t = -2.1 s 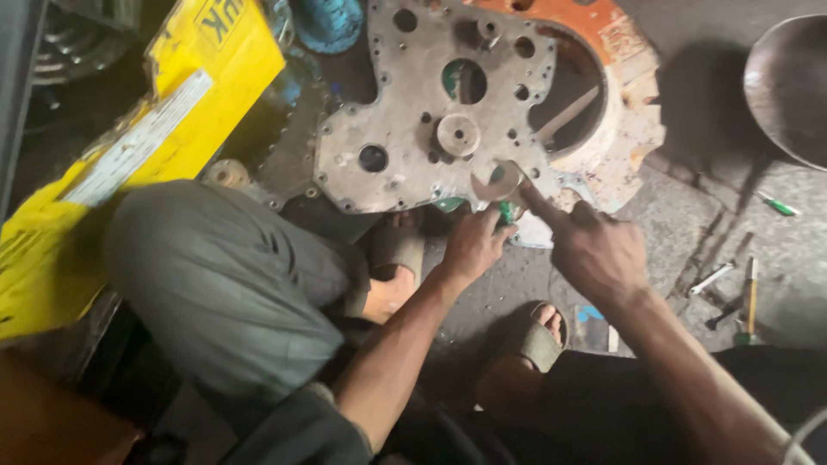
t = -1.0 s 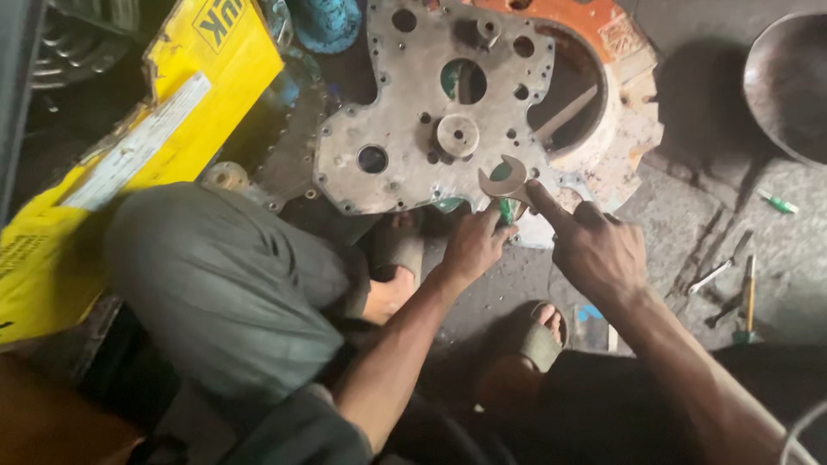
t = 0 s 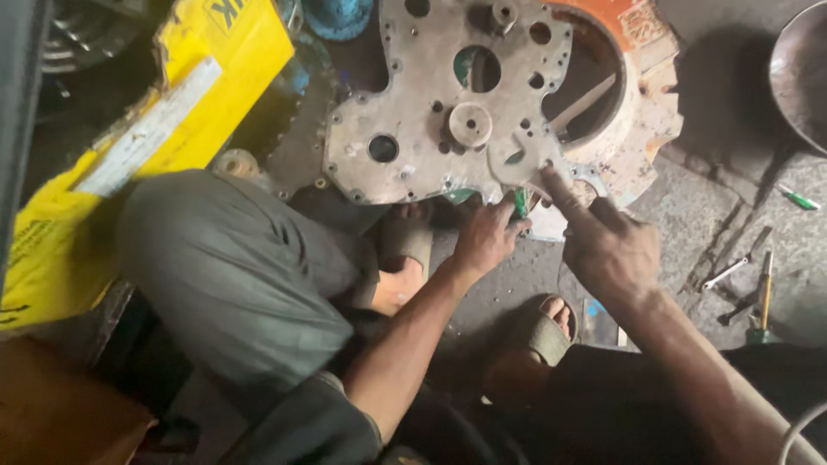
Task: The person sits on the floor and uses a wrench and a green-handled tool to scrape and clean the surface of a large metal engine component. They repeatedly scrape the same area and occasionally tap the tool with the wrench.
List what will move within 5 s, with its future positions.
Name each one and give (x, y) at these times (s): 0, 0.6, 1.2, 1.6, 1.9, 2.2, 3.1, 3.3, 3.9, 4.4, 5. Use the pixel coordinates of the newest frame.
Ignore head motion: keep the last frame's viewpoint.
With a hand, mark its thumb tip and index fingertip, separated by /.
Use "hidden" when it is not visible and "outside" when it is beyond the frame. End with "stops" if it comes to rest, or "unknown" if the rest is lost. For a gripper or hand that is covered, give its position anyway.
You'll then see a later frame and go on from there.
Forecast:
large steel open-end wrench: (531, 174) (527, 184) (532, 187) (537, 178) (532, 186) (538, 175) (516, 183) (513, 180) (523, 182) (520, 184) (524, 176)
right hand: (579, 223)/(549, 174) (590, 231)/(549, 189) (586, 236)/(545, 188) (585, 231)/(552, 175) (583, 229)/(550, 187) (585, 219)/(557, 171) (570, 221)/(528, 177) (565, 220)/(530, 174) (580, 224)/(536, 176) stops

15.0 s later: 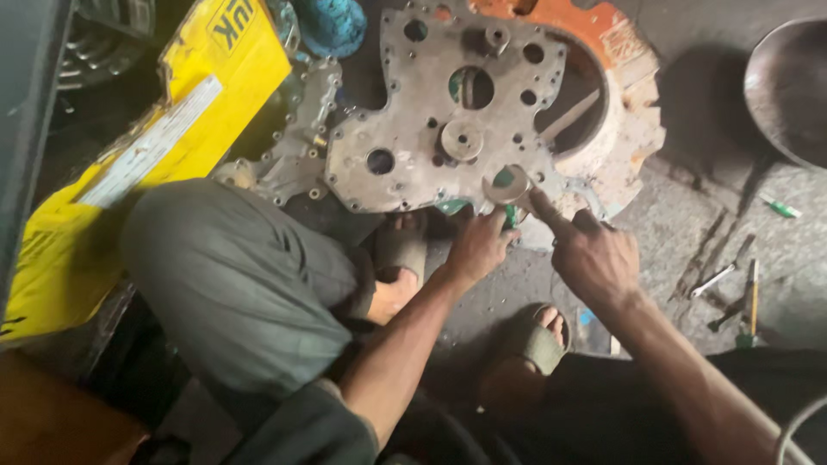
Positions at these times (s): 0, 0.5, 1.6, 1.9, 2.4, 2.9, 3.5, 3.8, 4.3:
large steel open-end wrench: (521, 196) (531, 186) (621, 137) (754, 147) outside (701, 302) (598, 297) (593, 272) (572, 247)
green-handled screwdriver: (509, 217) (511, 212) (528, 309) (499, 214) (510, 134) (442, 146) (464, 189) (508, 185) (534, 194)
left hand: (518, 233)/(507, 214) (519, 230)/(509, 207) (512, 325)/(519, 305) (518, 237)/(520, 231) (528, 192)/(524, 164) (470, 177)/(480, 169) (484, 193)/(487, 193) (517, 195)/(515, 183) (533, 213)/(532, 194)
right hand: (568, 234)/(534, 191) (577, 226)/(549, 179) (636, 199)/(642, 139) (721, 191)/(731, 135) outside (692, 319)/(700, 256) (602, 306)/(577, 307) (595, 287)/(589, 269) (564, 257)/(586, 218)

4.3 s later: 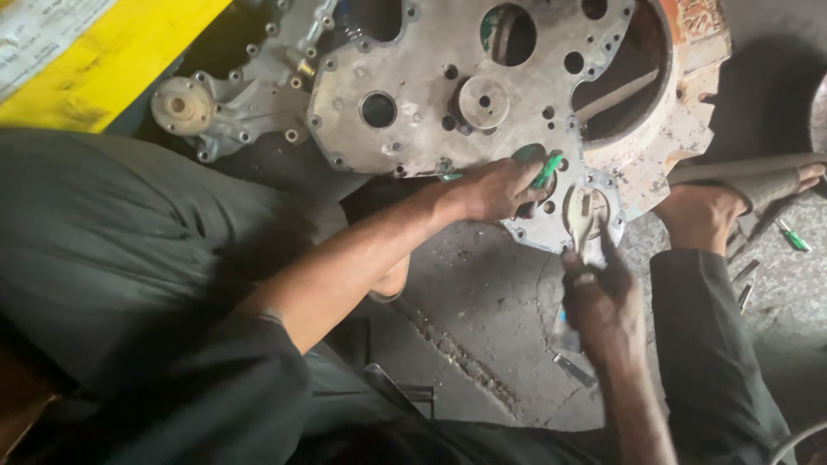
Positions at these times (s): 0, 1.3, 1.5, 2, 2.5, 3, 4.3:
large steel open-end wrench: (578, 248) (577, 181) (574, 168) (573, 178) (573, 175) (556, 159) (549, 173)
green-handled screwdriver: (545, 174) (542, 188) (545, 185) (542, 188) (542, 184) (536, 186) (541, 193)
left hand: (540, 195)/(543, 173) (538, 212)/(544, 179) (540, 214)/(543, 186) (538, 213)/(551, 173) (539, 211)/(547, 174) (538, 216)/(541, 172) (549, 215)/(553, 174)
right hand: (567, 259)/(600, 218) (585, 204)/(584, 141) (590, 200)/(585, 131) (594, 207)/(593, 142) (593, 203)/(587, 142) (581, 194)/(567, 125) (580, 206)/(558, 133)

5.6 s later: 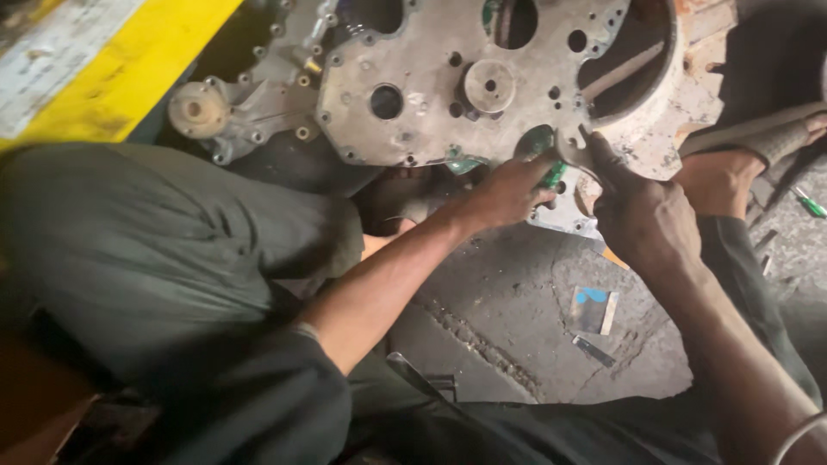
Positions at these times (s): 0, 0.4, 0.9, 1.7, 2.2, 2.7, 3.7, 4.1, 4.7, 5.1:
large steel open-end wrench: (585, 161) (581, 160) (580, 159) (602, 155) (582, 160) (579, 154) (595, 142) (582, 153) (584, 150) (583, 145)
right hand: (607, 194)/(598, 132) (603, 189)/(593, 127) (605, 192)/(598, 125) (607, 185)/(599, 124) (604, 195)/(595, 130) (608, 186)/(593, 119) (604, 182)/(591, 120) (600, 189)/(589, 125) (593, 189)/(582, 121) (600, 176)/(588, 104)

